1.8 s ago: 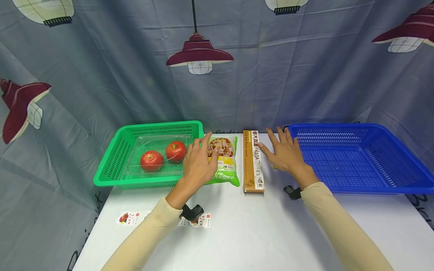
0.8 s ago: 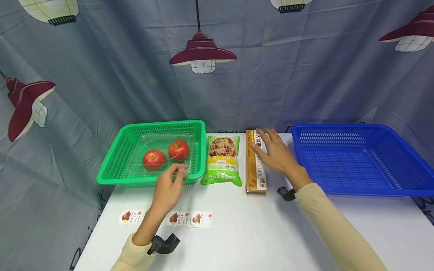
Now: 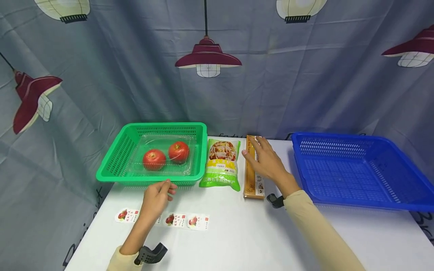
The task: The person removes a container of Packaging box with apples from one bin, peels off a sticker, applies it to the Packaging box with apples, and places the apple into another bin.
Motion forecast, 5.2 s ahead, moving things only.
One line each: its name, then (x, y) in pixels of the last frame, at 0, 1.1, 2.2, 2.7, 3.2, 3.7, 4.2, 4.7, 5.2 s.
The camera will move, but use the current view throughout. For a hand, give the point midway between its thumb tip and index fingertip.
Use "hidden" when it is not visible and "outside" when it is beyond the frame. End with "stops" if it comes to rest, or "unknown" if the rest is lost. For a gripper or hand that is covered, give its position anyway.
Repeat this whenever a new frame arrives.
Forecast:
right hand: (250, 144) (216, 147) (192, 147) (187, 146) (182, 144) stops

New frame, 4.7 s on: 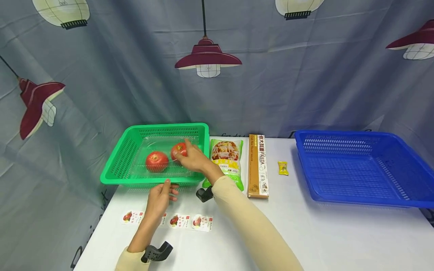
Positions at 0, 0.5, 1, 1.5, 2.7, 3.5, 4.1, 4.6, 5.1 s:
clear plastic box with two apples: (167, 156) (166, 156) (165, 157) (165, 157) (162, 157) (158, 156) (159, 153) (161, 151) (162, 151)
right hand: (183, 145) (184, 145) (185, 149) (185, 151) (183, 153) (182, 152) (184, 149) (189, 146) (191, 145)

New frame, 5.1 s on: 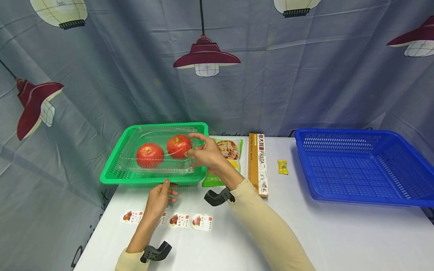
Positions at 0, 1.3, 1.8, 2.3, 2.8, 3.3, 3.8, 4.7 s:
clear plastic box with two apples: (161, 151) (181, 156) (190, 159) (205, 173) (220, 182) (236, 193) (253, 210) (259, 230)
right hand: (190, 145) (216, 149) (227, 153) (245, 167) (263, 179) (282, 192) (301, 210) (305, 233)

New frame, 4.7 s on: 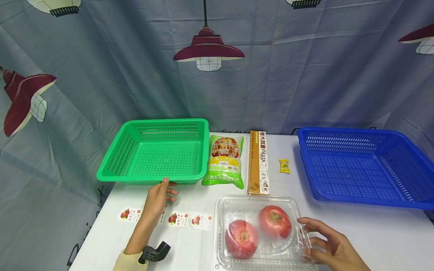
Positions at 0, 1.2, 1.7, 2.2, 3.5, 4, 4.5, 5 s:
white strip of fruit stickers: (166, 218) (166, 218) (166, 218) (166, 218) (175, 229) (175, 233) (177, 236) (176, 241)
single apple label sticker: (130, 215) (130, 215) hidden hidden (168, 192) (168, 202) stops
left hand: (174, 183) (171, 184) (152, 200) (152, 209) (178, 201) (175, 199) (175, 202) (179, 200)

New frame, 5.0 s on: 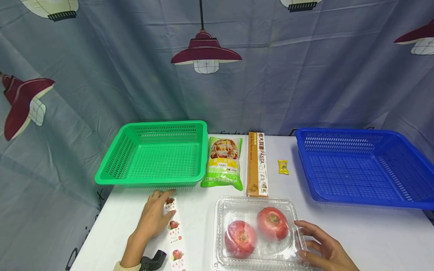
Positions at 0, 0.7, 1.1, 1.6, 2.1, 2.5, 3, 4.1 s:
white strip of fruit stickers: (176, 243) (181, 231) (184, 224) (195, 242) (202, 243) stops
single apple label sticker: (170, 205) (177, 206) (181, 207) (194, 201) (206, 205) (214, 211) (218, 213) (223, 211)
left hand: (178, 202) (179, 198) (183, 190) (196, 184) (212, 188) (223, 195) (227, 200) (223, 203)
right hand: (303, 239) (303, 238) (303, 236) (292, 220) (257, 214) (236, 204) (230, 209) (235, 206)

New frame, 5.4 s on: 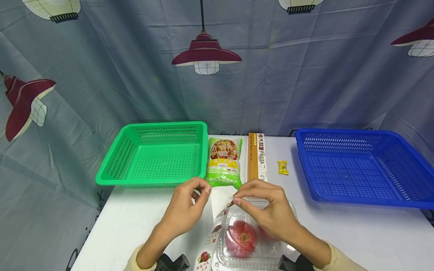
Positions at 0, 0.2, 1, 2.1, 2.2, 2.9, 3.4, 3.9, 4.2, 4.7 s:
white strip of fruit stickers: (210, 242) (204, 237) (183, 221) (155, 223) (156, 224) (159, 226) stops
single apple label sticker: (226, 209) (229, 201) (237, 202) (251, 217) (253, 218) (258, 228) stops
left hand: (214, 192) (205, 187) (161, 185) (109, 212) (109, 215) (108, 221) (110, 222) (116, 215) (139, 207) (195, 219)
right hand: (239, 201) (242, 199) (247, 201) (257, 208) (257, 208) (259, 214) (259, 215) (259, 215) (259, 220) (263, 227)

